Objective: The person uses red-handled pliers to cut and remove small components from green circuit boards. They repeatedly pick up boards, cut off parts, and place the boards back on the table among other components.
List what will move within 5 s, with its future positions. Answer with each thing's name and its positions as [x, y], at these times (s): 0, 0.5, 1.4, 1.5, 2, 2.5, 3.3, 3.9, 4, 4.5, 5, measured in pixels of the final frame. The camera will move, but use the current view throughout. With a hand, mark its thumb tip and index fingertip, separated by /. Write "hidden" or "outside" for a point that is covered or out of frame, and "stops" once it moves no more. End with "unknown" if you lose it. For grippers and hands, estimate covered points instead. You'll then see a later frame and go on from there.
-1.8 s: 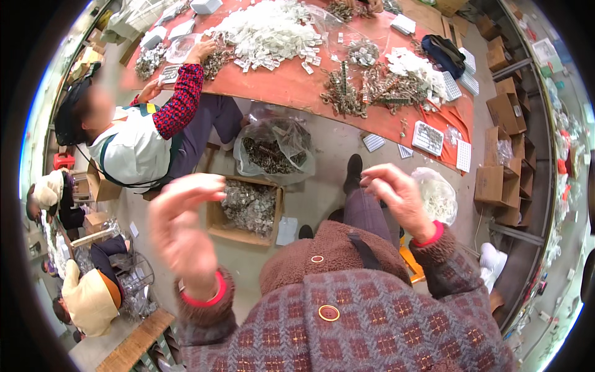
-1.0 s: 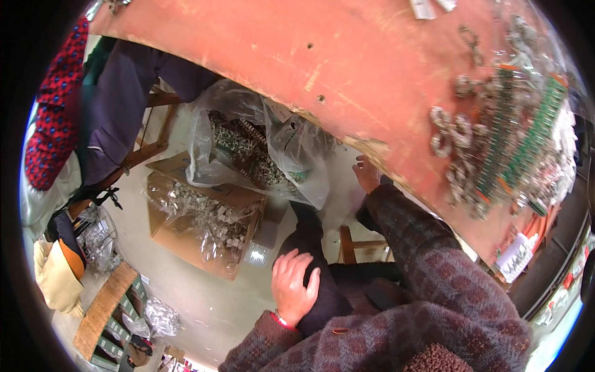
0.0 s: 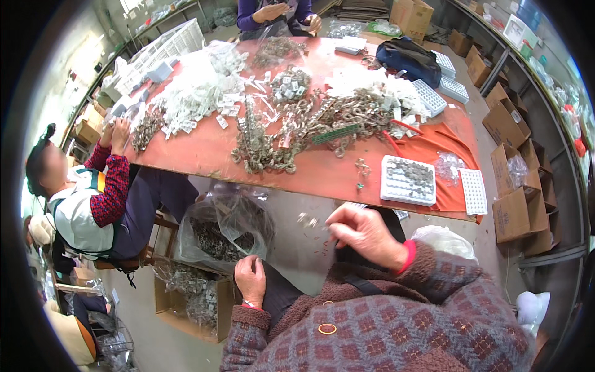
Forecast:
red-handled pliers: [396, 134] [396, 134] [396, 134] [396, 134] [397, 131] [400, 119] [349, 170] [350, 170] [348, 165] [340, 145] [335, 143]
green circuit board strip with wires: [336, 134] [336, 134] [332, 138] [332, 136] [331, 139] [333, 137] [337, 134] [343, 126] [329, 112] [297, 106] [298, 108]
left hand: [258, 260]/[256, 259] [300, 216]/[301, 213] [310, 145]/[311, 145] [309, 143]/[309, 144] [307, 143]/[307, 145] [306, 145]/[308, 146] [343, 180]/[348, 173] [329, 138]/[328, 126] [326, 126]/[320, 121] [299, 103]/[295, 109] [300, 104]/[296, 109]
right hand: [333, 228]/[329, 226] [385, 115]/[385, 109] [355, 126]/[356, 126] [354, 119]/[354, 120] [401, 152]/[407, 150] [404, 129]/[406, 131] [356, 199]/[343, 200] [356, 204]/[344, 206] [356, 197]/[344, 199] [351, 170]/[344, 168] [349, 169]/[342, 165]

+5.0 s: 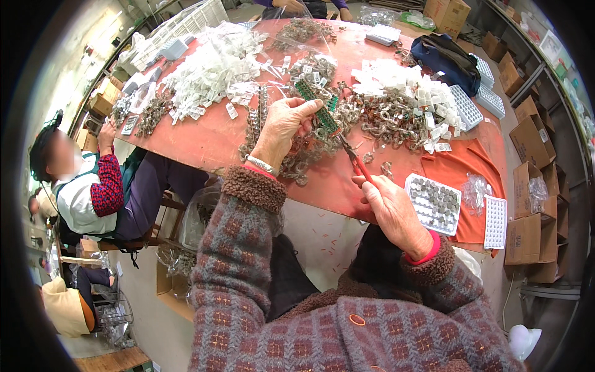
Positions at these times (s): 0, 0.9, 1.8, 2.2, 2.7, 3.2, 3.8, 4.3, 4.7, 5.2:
red-handled pliers: [355, 160] [355, 163] [360, 160] [366, 159] [374, 162] [373, 162] [375, 157] [369, 159] stops
green circuit board strip with wires: [316, 106] [318, 110] [317, 112] [321, 110] [334, 114] [330, 114] [320, 115] stops
left hand: [320, 101]/[314, 106] [320, 105]/[314, 111] [324, 108]/[316, 116] [326, 106]/[319, 114] [328, 105]/[320, 110] [347, 133]/[347, 133] [339, 131]/[339, 130] [339, 131]/[339, 131] stops
right hand: [368, 187]/[360, 178] [368, 187]/[359, 180] [372, 182]/[375, 181] [381, 186]/[376, 190] [390, 189]/[381, 189] [386, 190]/[379, 189] [390, 186]/[385, 183] [384, 186]/[379, 183] [382, 187]/[377, 186] [381, 190]/[379, 185]

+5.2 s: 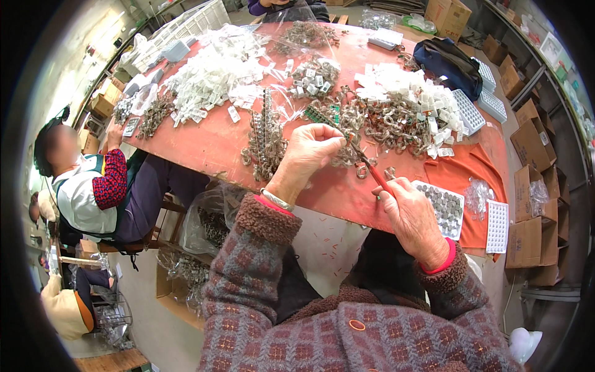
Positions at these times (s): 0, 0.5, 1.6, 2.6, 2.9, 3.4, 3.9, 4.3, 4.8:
red-handled pliers: [369, 166] [369, 168] [373, 167] [371, 169] [369, 168] [366, 169] [364, 171] [401, 170] [444, 155]
left hand: [345, 140]/[344, 138] [344, 142]/[343, 141] [345, 141]/[346, 144] [345, 143]/[345, 145] [343, 144]/[344, 146] [342, 142]/[342, 145] [339, 142]/[341, 146] [348, 152]/[350, 152] [318, 113]/[309, 103]
right hand: [385, 196]/[382, 191] [382, 197]/[382, 190] [395, 197]/[385, 206] [390, 199]/[381, 194] [390, 197]/[380, 193] [386, 195]/[376, 189] [381, 194]/[366, 199] [411, 192]/[403, 184] [448, 165]/[446, 163]

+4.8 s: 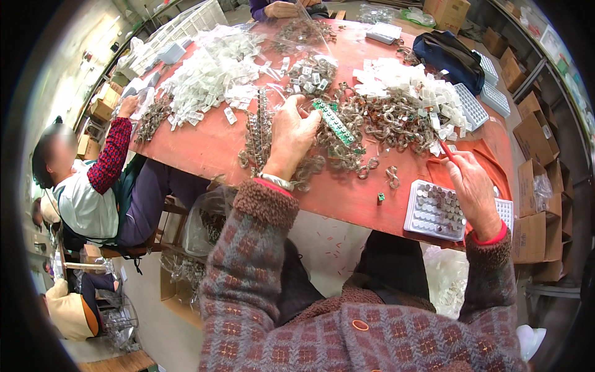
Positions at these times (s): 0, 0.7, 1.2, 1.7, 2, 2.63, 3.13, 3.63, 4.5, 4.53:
green circuit board strip with wires: [333, 123] [342, 131] [334, 129] [332, 127] [333, 131] stops
left hand: [316, 112]/[306, 102] [316, 120]/[311, 119] [311, 134]/[308, 132] [310, 137]/[310, 133] [313, 139]/[313, 135] [314, 138]/[314, 136] [316, 140]/[316, 136] [316, 139]/[315, 136] [313, 137]/[312, 133] [312, 137]/[312, 132]
right hand: [451, 164]/[449, 161] [375, 151]/[376, 148] [366, 129]/[369, 133] [370, 122]/[371, 122] [368, 132]/[370, 132] [361, 131]/[365, 129] [363, 133]/[365, 133] [362, 136]/[365, 134] [357, 134]/[359, 138] [358, 132]/[360, 137]

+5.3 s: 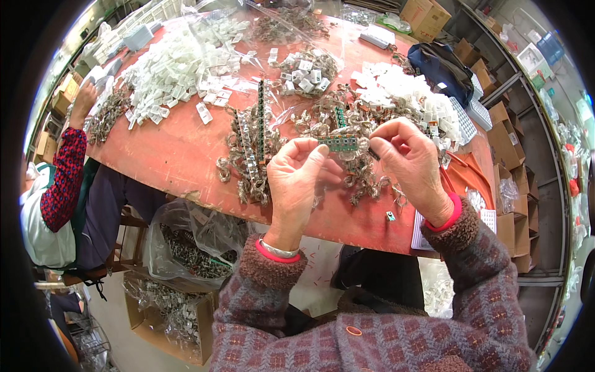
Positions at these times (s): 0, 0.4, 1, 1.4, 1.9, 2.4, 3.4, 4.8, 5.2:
green circuit board strip with wires: [339, 145] [341, 146] [337, 151] [344, 158] [343, 159] [343, 156] [346, 152] [349, 160] [353, 164]
left hand: [323, 146]/[322, 143] [333, 151]/[333, 145] [337, 158]/[341, 150] [344, 166]/[350, 158] [348, 162]/[349, 158] [346, 162]/[348, 156] [342, 162]/[351, 154] [343, 165]/[350, 159] [348, 167]/[352, 164]
right hand: [373, 145]/[376, 140] [357, 152]/[361, 147] [353, 155]/[356, 152] [359, 162]/[360, 157] [360, 164]/[359, 157] [358, 165]/[361, 159] [362, 159]/[366, 147] [358, 166]/[360, 166] [361, 166]/[362, 168]

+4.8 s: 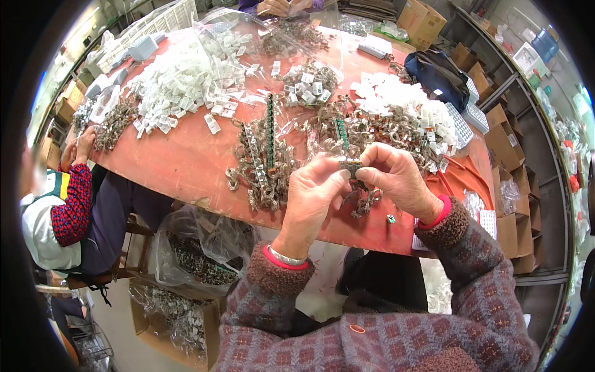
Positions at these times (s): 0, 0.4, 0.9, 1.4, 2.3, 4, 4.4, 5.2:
green circuit board strip with wires: [341, 132] [341, 132] [341, 132] [341, 132] [341, 132] [330, 137] [316, 138] [316, 143]
left hand: [345, 171]/[351, 166] [350, 173]/[353, 170] [351, 170]/[351, 168] [354, 176]/[355, 174] [326, 158]/[331, 149] [334, 158]/[330, 148] [326, 152]/[323, 151] [320, 152]/[316, 146]
right hand: [359, 172]/[361, 172] [362, 172]/[363, 174] [362, 170]/[362, 164] [365, 175]/[367, 172] [406, 139]/[407, 132] [360, 136]/[342, 110] [370, 154]/[366, 136] [452, 193]/[454, 191]

